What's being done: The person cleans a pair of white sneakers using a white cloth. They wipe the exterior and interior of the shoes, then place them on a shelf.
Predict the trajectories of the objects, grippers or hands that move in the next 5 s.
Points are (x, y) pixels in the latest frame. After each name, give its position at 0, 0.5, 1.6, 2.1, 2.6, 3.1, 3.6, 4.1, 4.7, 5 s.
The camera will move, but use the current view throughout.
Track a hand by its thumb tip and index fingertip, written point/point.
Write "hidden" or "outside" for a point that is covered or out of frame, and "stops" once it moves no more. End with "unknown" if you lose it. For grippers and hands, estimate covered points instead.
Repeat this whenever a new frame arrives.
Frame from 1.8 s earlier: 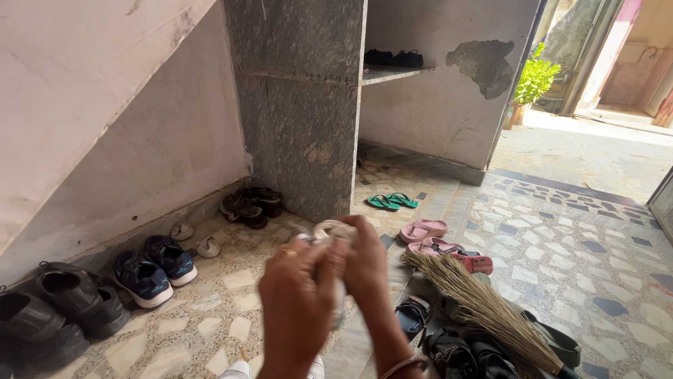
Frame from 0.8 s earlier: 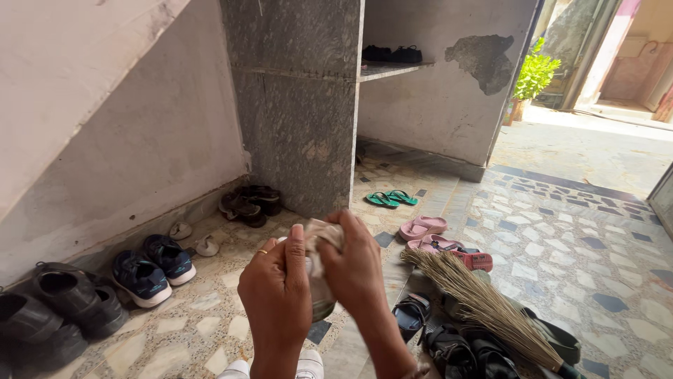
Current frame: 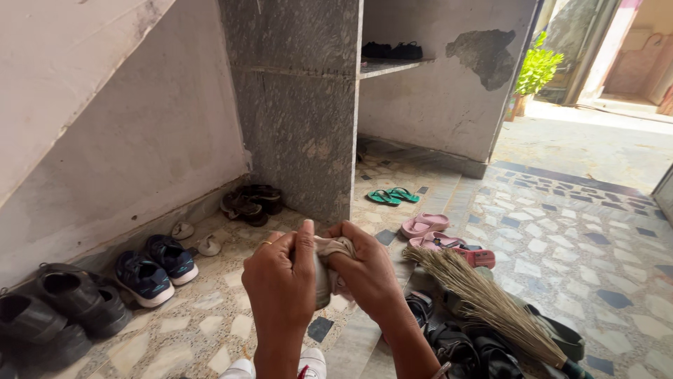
white cloth: (336, 253) (333, 235) (383, 227) (339, 243) (339, 235) (358, 230) (299, 260) (326, 239) (310, 248) (313, 298)
white canvas sneaker: (321, 282) (327, 286) (333, 260) (310, 259) (311, 246) (319, 261) (325, 290) (330, 309) (307, 318) (288, 264)
left hand: (307, 226)/(307, 261) (313, 238)/(322, 276) (345, 252)/(330, 270) (311, 240)/(304, 261) (325, 247)/(313, 270) (302, 250)/(300, 273) (250, 235)/(264, 273) (324, 279)/(328, 284) (296, 248)/(307, 253) (259, 240)/(267, 242)
right hand: (327, 254)/(324, 246) (324, 240)/(323, 235) (382, 216)/(388, 204) (345, 232)/(339, 218) (337, 246)/(336, 238) (357, 230)/(362, 218) (294, 257)/(289, 242) (328, 246)/(330, 222) (312, 262)/(313, 238) (320, 276)/(314, 271)

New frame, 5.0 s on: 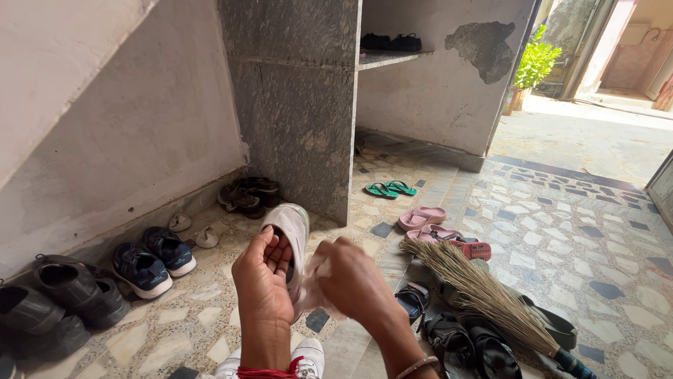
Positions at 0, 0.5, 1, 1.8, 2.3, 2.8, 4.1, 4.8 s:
white cloth: (318, 286) (308, 277) (323, 235) (334, 267) (333, 220) (363, 225) (341, 224) (337, 259)
white canvas sneaker: (292, 253) (276, 237) (306, 267) (298, 222) (310, 215) (348, 287) (306, 254) (302, 273)
left hand: (263, 228)/(270, 230) (260, 230)/(262, 236) (260, 226)/(265, 248) (245, 217)/(262, 241) (262, 214)/(280, 241) (317, 205)/(317, 182) (331, 267)/(293, 221) (306, 249)/(264, 207)
right hand: (324, 264)/(318, 259) (308, 279)/(308, 265) (322, 245)/(325, 229) (324, 276)/(330, 262) (311, 250)/(336, 215) (354, 237)/(365, 225) (326, 229)/(333, 212) (342, 237)/(339, 239)

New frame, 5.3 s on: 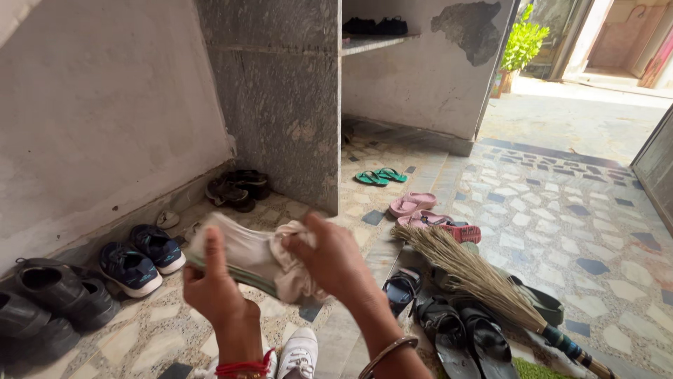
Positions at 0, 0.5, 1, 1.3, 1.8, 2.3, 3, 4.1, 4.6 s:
white cloth: (296, 261) (323, 226) (347, 220) (358, 249) (361, 218) (340, 262) (333, 320) (354, 324) (334, 319)
white canvas sneaker: (252, 258) (270, 252) (297, 263) (285, 245) (316, 244) (308, 236) (322, 305) (334, 369) (334, 370)
left hand: (211, 235)/(211, 241) (207, 234)/(218, 232) (259, 235)/(251, 243) (236, 223)/(232, 228) (337, 241)/(295, 222) (325, 237)/(291, 213) (314, 302)/(313, 287) outside outside
right hand: (289, 230)/(302, 228) (324, 217)/(332, 222) (352, 187)/(358, 199) (349, 222)/(356, 223) (357, 188)/(371, 186) (316, 236)/(329, 220) (325, 293)/(320, 286) (354, 320)/(370, 302) (338, 324)/(342, 313)

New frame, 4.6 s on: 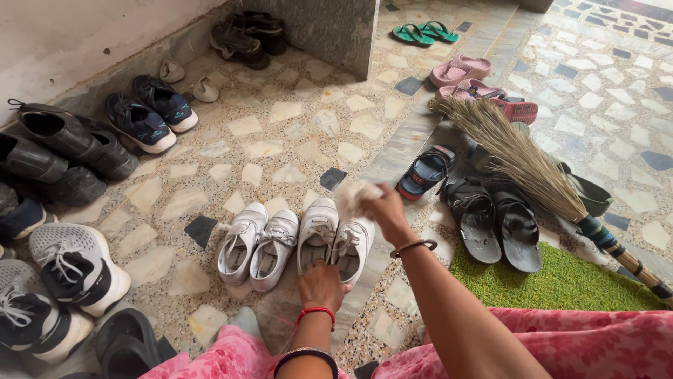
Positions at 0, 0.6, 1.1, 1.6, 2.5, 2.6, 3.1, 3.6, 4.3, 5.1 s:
white cloth: (355, 200) (356, 101) (331, 220) (360, 178) (341, 178) (344, 184) (328, 198) (340, 165) (350, 185) (330, 163)
white canvas sneaker: (317, 237) (313, 238) (308, 243) (309, 244) (320, 261) stops
left hand: (350, 286)/(334, 277) (350, 289)/(335, 280) (342, 283)/(337, 275) (355, 287)/(340, 276) (339, 179)/(338, 181) (334, 170)/(334, 170) (309, 156)/(325, 156) (296, 152)/(303, 153) (337, 197)/(314, 152) (339, 163)/(336, 162)
right hand: (360, 205)/(364, 195) (361, 140)/(370, 113) (347, 200)/(344, 202) (350, 210)/(344, 207) (362, 196)/(358, 163) (355, 197)/(351, 175) (346, 185)/(338, 169) (362, 144)/(360, 146) (344, 132)/(351, 130) (361, 193)/(357, 160)

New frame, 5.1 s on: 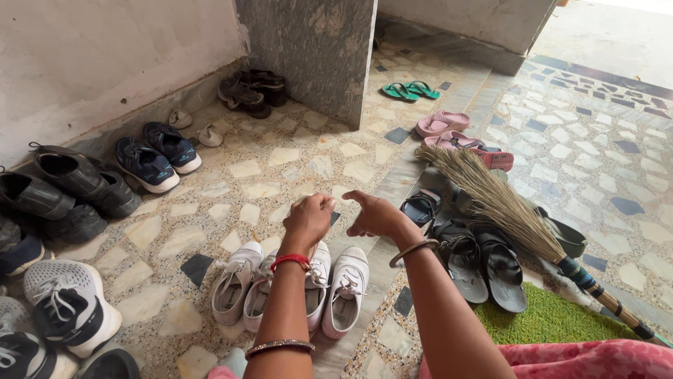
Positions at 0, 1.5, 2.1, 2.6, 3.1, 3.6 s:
white cloth: (324, 202) (373, 237) (396, 169) (380, 144) (375, 222) (371, 294)
white canvas sneaker: (317, 284) (317, 284) (317, 284) (317, 284) (317, 284) (324, 263)
left hand: (332, 203)/(329, 202) (324, 301)/(324, 285) (334, 309)/(324, 281) (335, 308)/(313, 295) (329, 308)/(311, 296) (330, 308)/(315, 303)
right hand: (352, 230)/(348, 201) (382, 259)/(388, 257) (378, 200)/(381, 198) (381, 169)/(386, 152) (401, 215)/(398, 207) (379, 280)/(372, 275)

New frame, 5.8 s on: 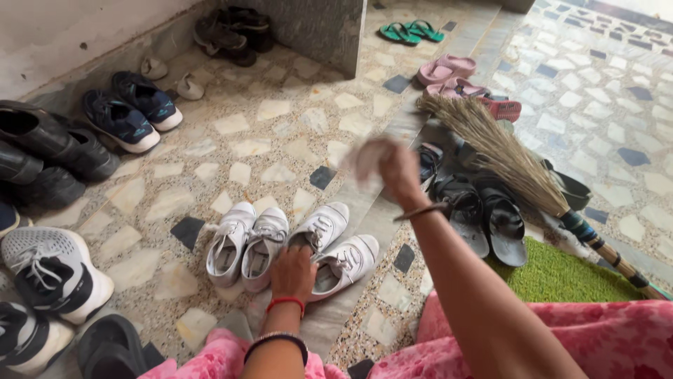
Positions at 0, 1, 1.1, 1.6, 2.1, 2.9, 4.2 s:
white cloth: (364, 161) (310, 199) (297, 254) (331, 215) (363, 238) (367, 204) (314, 203)
white canvas sneaker: (342, 267) (328, 275) (328, 275) (328, 275) (337, 265) (342, 266) (339, 278)
white canvas sneaker: (318, 233) (250, 268) (250, 268) (250, 268) (302, 233) (311, 226) (304, 250)
left hand: (314, 262)/(307, 257) (264, 258)/(260, 242) (268, 251)/(259, 241) (328, 219)/(335, 219) (318, 269)/(309, 256) (311, 270)/(310, 265) (314, 278)/(306, 271)
right hand: (391, 155)/(386, 147) (330, 230)/(327, 222) (321, 261)/(313, 259) (335, 210)/(333, 201) (364, 244)/(363, 226) (366, 216)/(359, 200) (323, 214)/(312, 199)

